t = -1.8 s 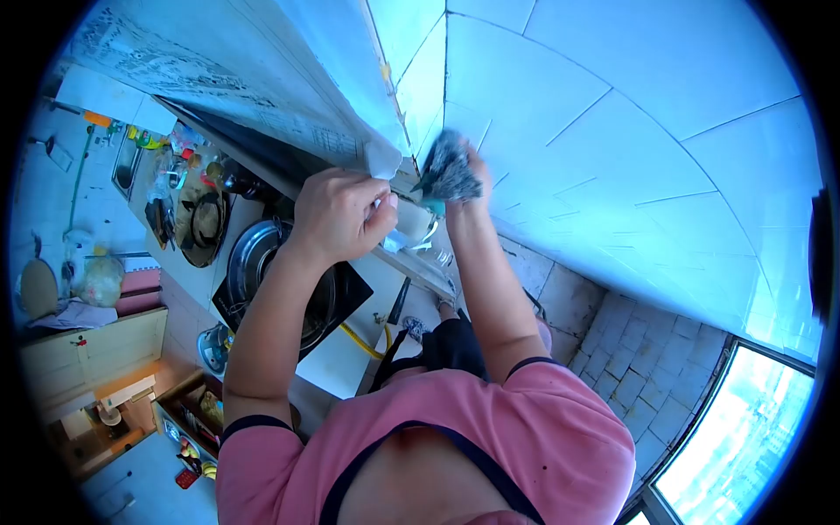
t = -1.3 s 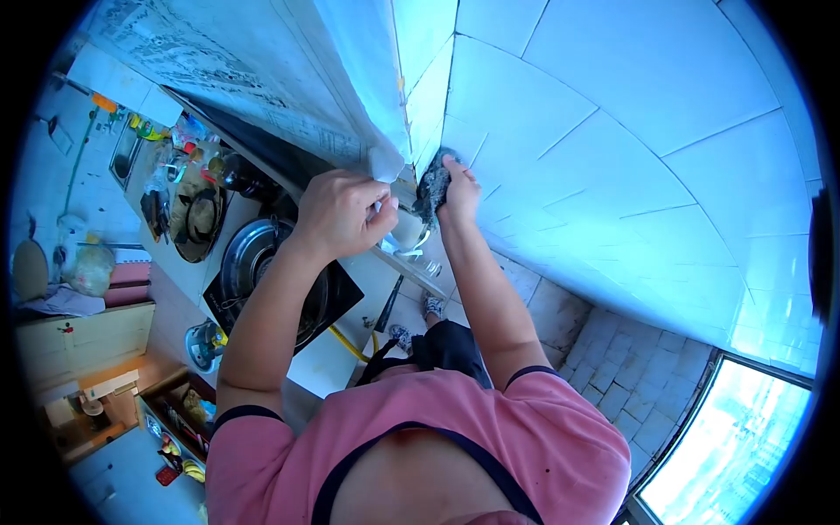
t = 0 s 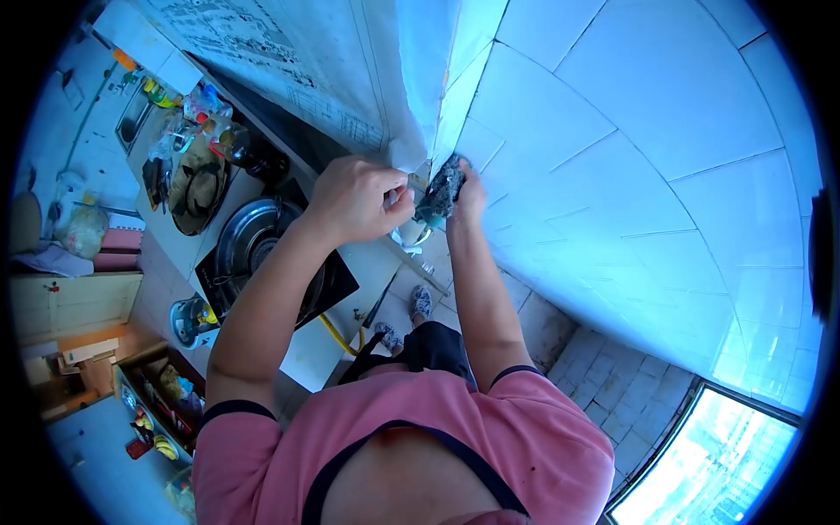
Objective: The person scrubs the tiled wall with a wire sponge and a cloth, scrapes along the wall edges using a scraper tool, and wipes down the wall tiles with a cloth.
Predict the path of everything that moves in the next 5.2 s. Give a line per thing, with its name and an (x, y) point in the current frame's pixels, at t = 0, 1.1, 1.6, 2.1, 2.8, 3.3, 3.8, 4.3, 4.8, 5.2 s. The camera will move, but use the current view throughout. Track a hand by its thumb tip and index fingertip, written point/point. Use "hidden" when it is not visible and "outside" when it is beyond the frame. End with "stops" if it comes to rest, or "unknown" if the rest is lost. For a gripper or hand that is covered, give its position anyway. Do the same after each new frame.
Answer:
wire sponge with green cloth: (441, 193) (441, 196) (442, 192) (440, 198) (443, 185) (450, 173) (478, 226) (473, 348) (459, 348) (460, 331)
left hand: (401, 197)/(388, 198) (406, 194)/(391, 197) (403, 193)/(389, 194) (402, 195)/(391, 197) (403, 190)/(392, 189) (402, 193)/(392, 195) (424, 204)/(414, 197) (456, 380)/(474, 358) (458, 342)/(458, 319) (469, 325)/(462, 306)
right hand: (461, 165)/(459, 165) (458, 166)/(453, 165) (459, 162)/(453, 162) (458, 167)/(453, 166) (462, 156)/(458, 155) (471, 148)/(467, 145) (496, 204)/(493, 204) (502, 339)/(507, 333) (512, 428)/(517, 421) (510, 519)/(519, 522)

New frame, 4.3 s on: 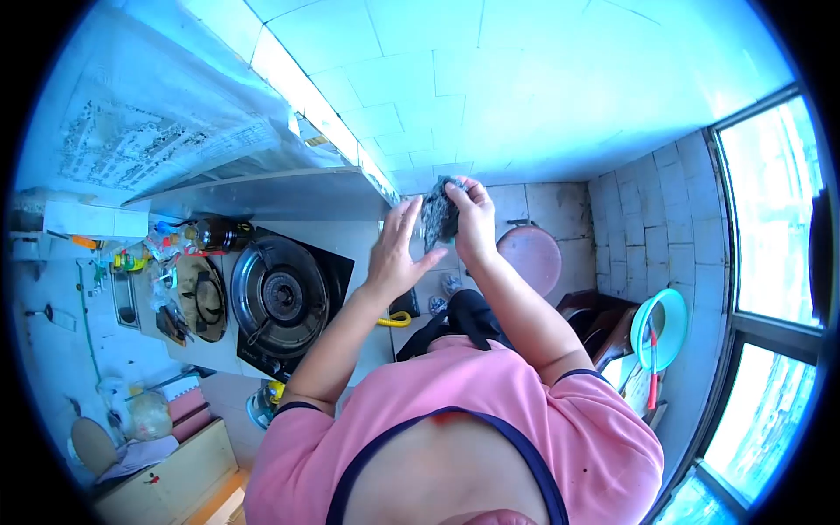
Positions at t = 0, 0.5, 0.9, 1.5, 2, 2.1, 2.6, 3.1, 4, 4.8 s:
wire sponge with green cloth: (440, 213) (457, 242) (451, 230) (457, 238) (406, 139) (407, 137) (407, 137) (410, 133) (412, 143) (403, 127)
red and grey scraper: (654, 367) (654, 367) (654, 367) (584, 239) (385, 125) (382, 128) (385, 133) (383, 130) (394, 139) (387, 124)
left hand: (439, 243)/(426, 206) (444, 231)/(435, 218) (446, 215)/(434, 209) (450, 232)/(435, 221) (393, 135)/(395, 140) (387, 136)/(390, 138) (391, 136)/(392, 138) (390, 130)/(392, 132) (398, 140)/(396, 143) (390, 123)/(387, 126)
right hand: (453, 186)/(456, 180) (565, 279)/(567, 271) (653, 384)/(664, 381) (608, 286)/(598, 273) (431, 175)/(424, 145) (426, 175)/(420, 147) (434, 178)/(427, 154) (434, 169)/(428, 152) (433, 181)/(429, 164) (438, 170)/(432, 153)

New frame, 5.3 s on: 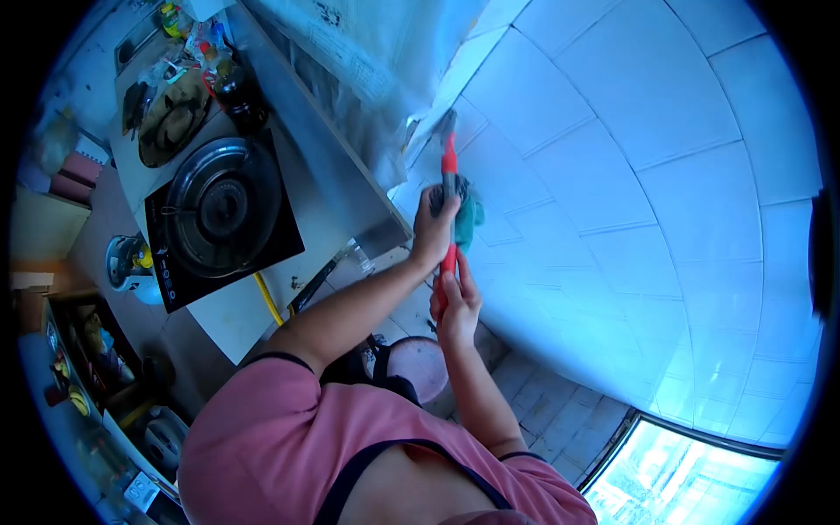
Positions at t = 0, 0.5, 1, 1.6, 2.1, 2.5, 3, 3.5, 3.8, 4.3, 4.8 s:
wire sponge with green cloth: (463, 211) (464, 218) (464, 227) (447, 233) (440, 229) (444, 235) (445, 234) (441, 228) (442, 229) (439, 231) (430, 229)
red and grey scraper: (449, 189) (455, 195) (455, 208) (437, 220) (430, 215) (433, 214) (436, 220) (433, 214) (434, 216) (430, 217) (419, 215)
left hand: (457, 197)/(449, 190) (461, 204)/(453, 198) (462, 216)/(454, 209) (442, 226)/(435, 220) (436, 220)/(430, 215) (437, 220)/(432, 215) (441, 227)/(433, 219) (437, 220)/(430, 215) (439, 220)/(433, 212) (436, 222)/(429, 218) (425, 217)/(422, 214)
right hand: (451, 277)/(458, 255) (452, 278)/(458, 259) (452, 289)/(458, 270) (434, 284)/(440, 270) (429, 279)/(435, 265) (435, 279)/(440, 264) (430, 286)/(435, 270) (426, 282)/(431, 268) (428, 281)/(434, 267) (429, 282)/(433, 269) (423, 272)/(426, 261)

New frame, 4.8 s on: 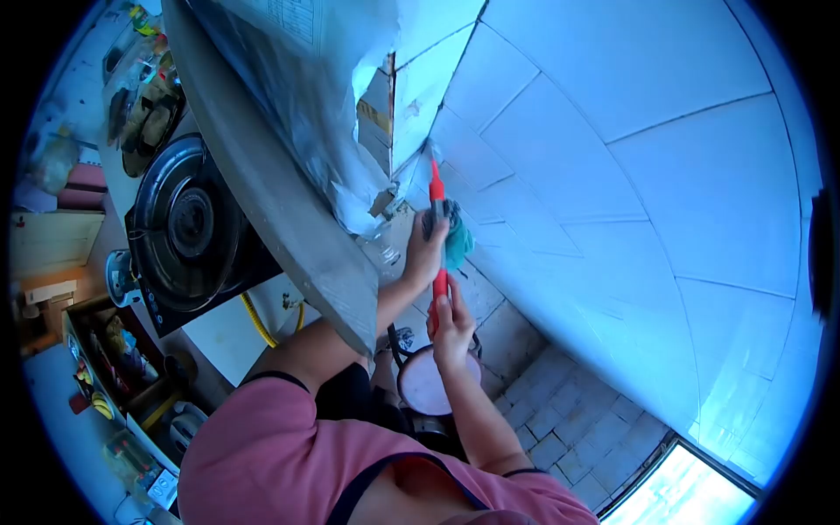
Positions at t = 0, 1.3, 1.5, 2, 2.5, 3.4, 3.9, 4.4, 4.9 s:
wire sponge with green cloth: (453, 234) (458, 247) (456, 246) (476, 244) (447, 285) (438, 305) (444, 319) (432, 314) (436, 319)
red and grey scraper: (437, 215) (446, 225) (444, 226) (458, 224) (430, 264) (418, 241) (422, 259) (417, 251) (412, 257)
left hand: (446, 219)/(442, 212) (454, 231)/(448, 223) (451, 233)/(445, 226) (465, 222)/(454, 210) (437, 268)/(425, 254) (408, 277)/(412, 294) (413, 287)/(416, 306) (404, 285)/(418, 284) (401, 292)/(418, 293)
right hand: (442, 297)/(447, 278) (449, 308)/(454, 288) (441, 307)/(447, 286) (457, 320)/(464, 294) (442, 344)/(441, 320) (421, 319)/(426, 289) (421, 331)/(427, 301) (420, 319)/(428, 289) (421, 323)/(424, 296)

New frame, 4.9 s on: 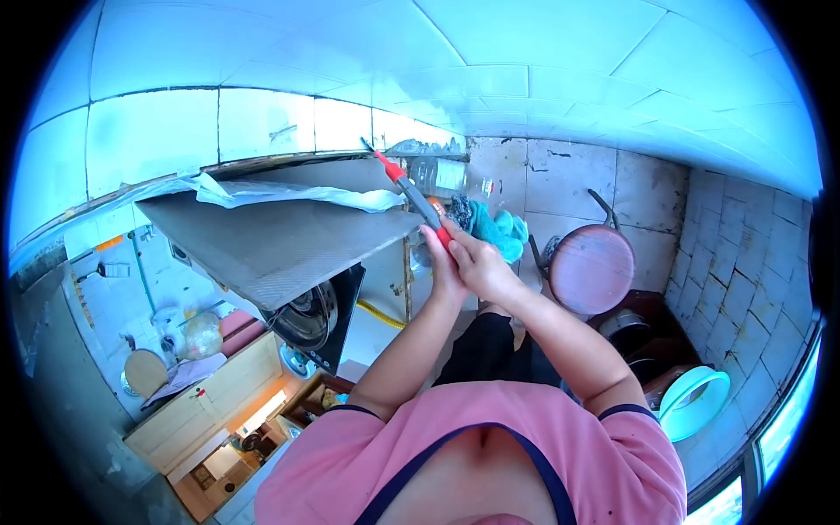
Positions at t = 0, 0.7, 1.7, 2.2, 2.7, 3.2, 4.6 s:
wire sponge with green cloth: (490, 227) (484, 222) (467, 225) (476, 221) (474, 226) (454, 249) (499, 254)
red and grey scraper: (415, 197) (411, 175) (413, 170) (415, 190) (412, 197) (413, 192) (422, 196)
left hand: (436, 227)/(459, 216) (437, 222)/(461, 207) (435, 220)/(454, 207) (438, 222)/(460, 207) (441, 221)/(460, 218) (435, 229)/(456, 217) (438, 244)/(452, 227)
right hand: (454, 244)/(446, 219) (438, 223)/(434, 195) (444, 216)/(439, 188) (449, 240)/(444, 212) (446, 241)/(441, 216) (445, 231)/(440, 206) (447, 237)/(442, 206)

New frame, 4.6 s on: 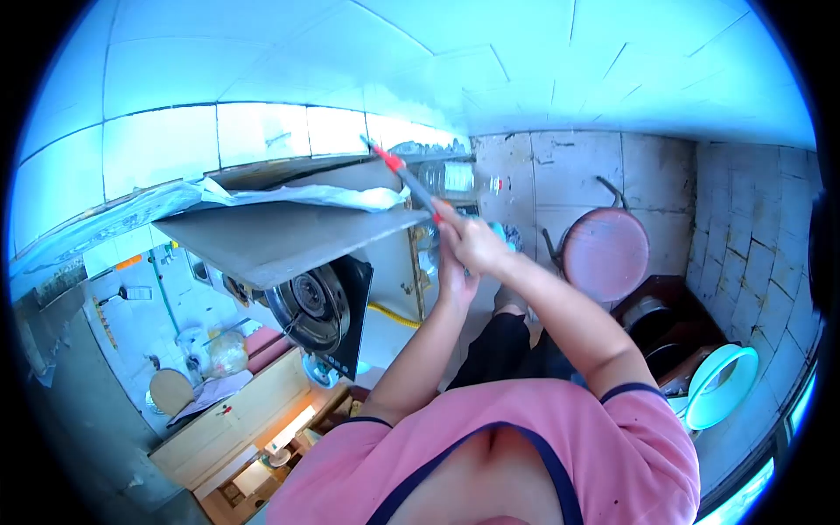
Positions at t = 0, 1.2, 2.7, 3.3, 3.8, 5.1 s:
wire sponge with green cloth: (500, 240) (467, 244) (467, 234) (464, 232) (466, 233) (482, 218)
red and grey scraper: (416, 188) (426, 173) (432, 173) (414, 162) (417, 157) (392, 204)
left hand: (438, 235)/(452, 217) (447, 228)/(461, 221) (447, 218)/(466, 210) (441, 220)/(461, 210) (445, 217)/(462, 209) (448, 214)/(471, 207)
right hand: (444, 226)/(437, 196) (462, 215)/(451, 187) (474, 214)/(461, 185) (457, 215)/(445, 183) (454, 206)/(445, 176) (439, 260)/(426, 222)

